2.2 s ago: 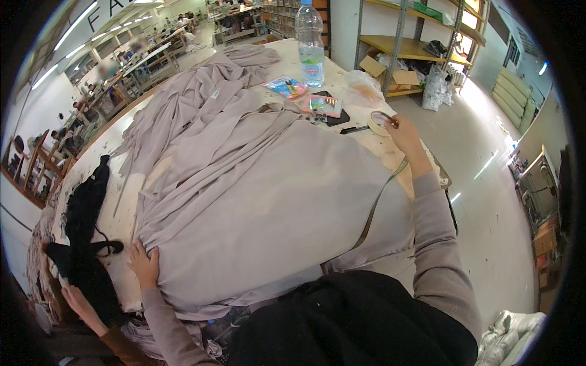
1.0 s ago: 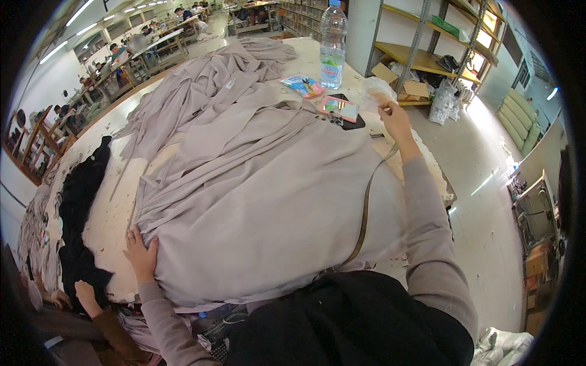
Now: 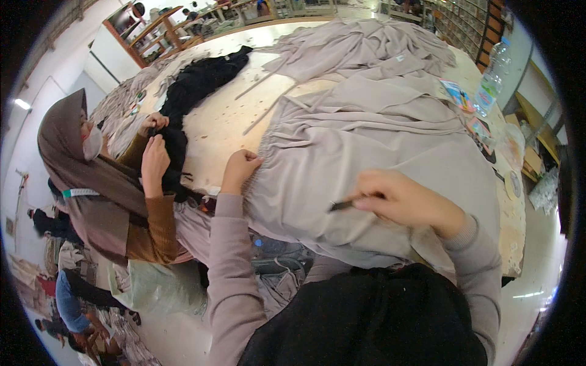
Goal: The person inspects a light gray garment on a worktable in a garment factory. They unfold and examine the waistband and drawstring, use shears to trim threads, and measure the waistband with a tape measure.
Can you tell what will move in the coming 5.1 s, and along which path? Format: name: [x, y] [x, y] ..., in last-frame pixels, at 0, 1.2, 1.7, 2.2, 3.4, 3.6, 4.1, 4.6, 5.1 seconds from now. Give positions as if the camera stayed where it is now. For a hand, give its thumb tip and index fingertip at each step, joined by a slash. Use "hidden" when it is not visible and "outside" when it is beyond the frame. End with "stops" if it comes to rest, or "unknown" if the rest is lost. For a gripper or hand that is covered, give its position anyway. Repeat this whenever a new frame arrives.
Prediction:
multicolored tape measure: [417, 242] [325, 236] [334, 209] [438, 175] [423, 186] [421, 186] [419, 187] [418, 192] [421, 184]
left hand: [261, 161]/[253, 158] [246, 161]/[250, 156] [242, 158]/[240, 156] [239, 157]/[237, 156] [223, 154]/[221, 153] [223, 154]/[221, 153] [221, 155]/[219, 153] [248, 140]/[246, 138] [408, 172]/[407, 166]
right hand: [357, 205]/[356, 203] [267, 162]/[272, 165] [316, 174]/[313, 164] [525, 197]/[525, 194] [498, 206]/[502, 205] [497, 206]/[500, 205] [495, 207]/[498, 205] [463, 244]/[468, 223] [457, 241]/[458, 226]

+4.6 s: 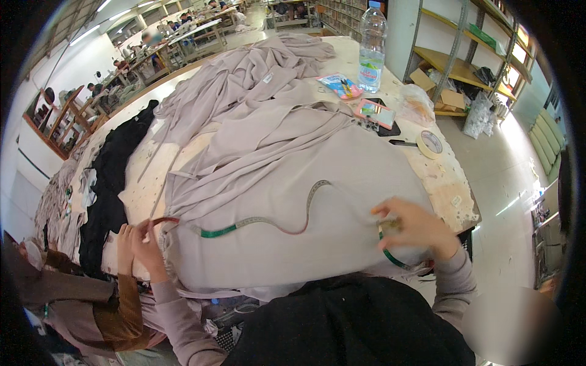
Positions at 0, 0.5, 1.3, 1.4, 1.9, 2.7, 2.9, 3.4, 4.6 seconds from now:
multicolored tape measure: [307, 215] [310, 204] [279, 211] [292, 191] [329, 90] [346, 99] stops
light gray garment: [288, 201] [288, 201] [288, 201] [288, 201] [288, 201] [345, 223] [321, 231] [224, 322] hidden
light gray garment: hidden hidden hidden hidden hidden [262, 132] [262, 132] [262, 132] [236, 165]
left hand: [152, 225]/[150, 223] [291, 200]/[290, 193] [264, 190]/[262, 181] [264, 190]/[260, 177] [274, 195]/[274, 186] [302, 260]/[290, 212] [323, 276]/[316, 223] [188, 360]/[174, 347] [233, 173]/[224, 158]
right hand: [387, 235]/[383, 214] [384, 232]/[379, 217] [286, 178]/[280, 172] [306, 128]/[299, 126] [350, 85]/[344, 61] [438, 185]/[438, 176] [358, 244]/[357, 217] [352, 207]/[340, 193] [272, 278]/[265, 278]

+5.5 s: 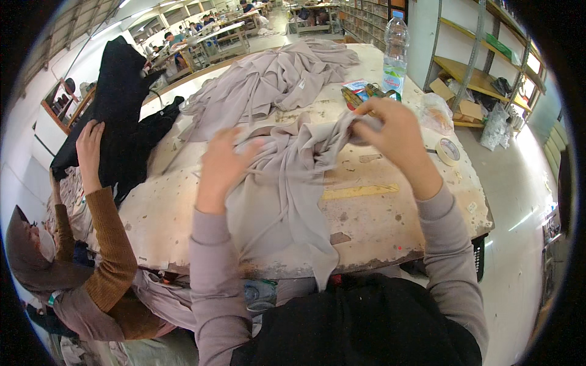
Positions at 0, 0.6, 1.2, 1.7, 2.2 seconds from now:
light gray garment: [284, 174] [286, 128] [338, 185] [319, 209] [321, 212]
left hand: [259, 145]/[241, 130] [201, 74]/[196, 68] [326, 251]/[320, 228] [337, 252]/[338, 236] [311, 232]/[306, 227]
right hand: [359, 121]/[363, 109] [431, 7]/outside [418, 54]/[407, 42] [366, 182]/[355, 173] [374, 237]/[376, 221]

